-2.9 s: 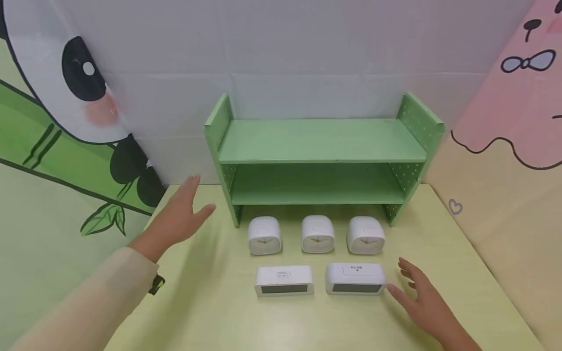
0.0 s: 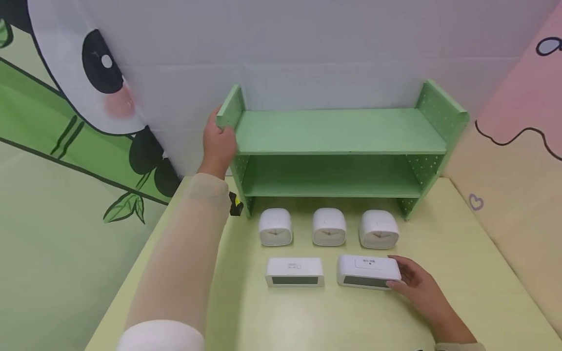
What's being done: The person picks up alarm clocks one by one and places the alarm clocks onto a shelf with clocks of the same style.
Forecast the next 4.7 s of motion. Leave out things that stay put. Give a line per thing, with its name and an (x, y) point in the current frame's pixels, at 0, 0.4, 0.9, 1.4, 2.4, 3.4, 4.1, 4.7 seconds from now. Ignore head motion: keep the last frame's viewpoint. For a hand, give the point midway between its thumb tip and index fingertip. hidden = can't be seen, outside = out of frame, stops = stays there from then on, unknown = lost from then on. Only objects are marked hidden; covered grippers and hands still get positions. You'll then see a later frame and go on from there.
white rectangular digital clock: (369, 272) (369, 271) (370, 269) (369, 262) (356, 248) (340, 201) (312, 162) (288, 143)
right hand: (379, 268) (379, 267) (381, 264) (383, 259) (371, 241) (354, 195) (329, 157) (303, 136)

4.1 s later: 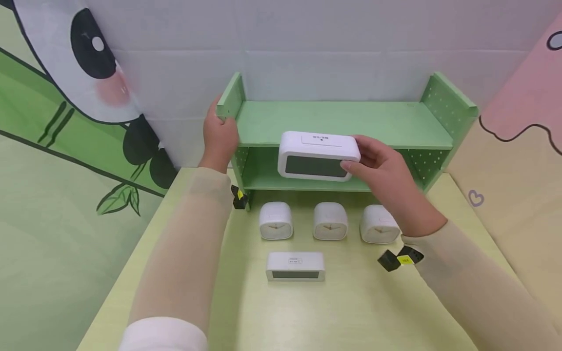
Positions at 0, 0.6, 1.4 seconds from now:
white rectangular digital clock: (318, 156) (293, 136) (285, 106)
right hand: (335, 151) (308, 129) (296, 98)

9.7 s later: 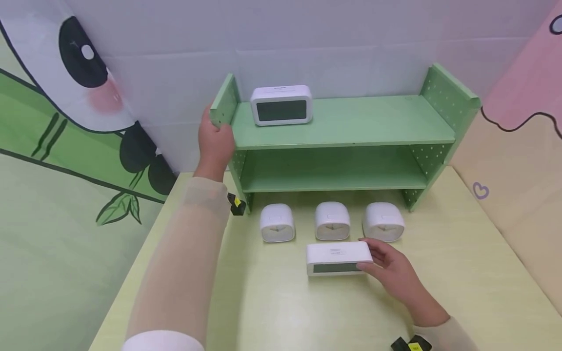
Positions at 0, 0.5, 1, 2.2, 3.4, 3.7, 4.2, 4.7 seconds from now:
white rectangular digital clock: (339, 258) (361, 257) (385, 246) (400, 192) (404, 126) (398, 106) (388, 104) (381, 104)
right hand: (351, 252) (374, 253) (399, 246) (417, 191) (421, 123) (415, 101) (403, 94) (394, 94)

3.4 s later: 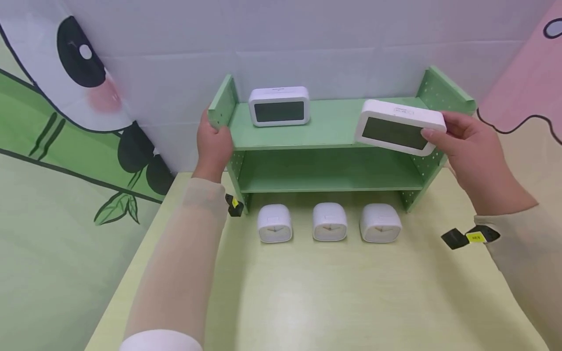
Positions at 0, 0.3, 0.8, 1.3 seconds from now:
white rectangular digital clock: (400, 128) (395, 107) (385, 105) (378, 105)
right hand: (417, 124) (411, 103) (399, 95) (391, 96)

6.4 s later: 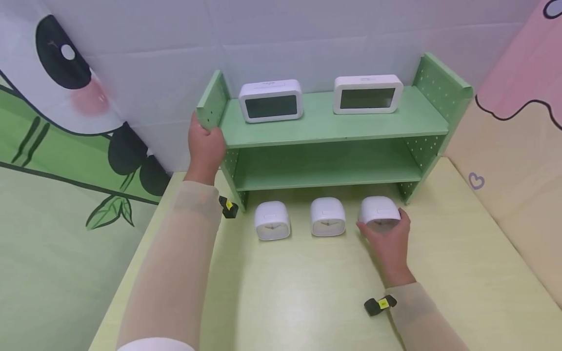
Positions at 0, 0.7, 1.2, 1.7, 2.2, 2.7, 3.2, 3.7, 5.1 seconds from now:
white square analog clock: (379, 215) (380, 215) (381, 212) (391, 199) (402, 174) (395, 165) (383, 158) (380, 155) (378, 155)
right hand: (371, 214) (372, 215) (372, 212) (382, 201) (394, 174) (388, 162) (376, 154) (371, 148) (367, 186)

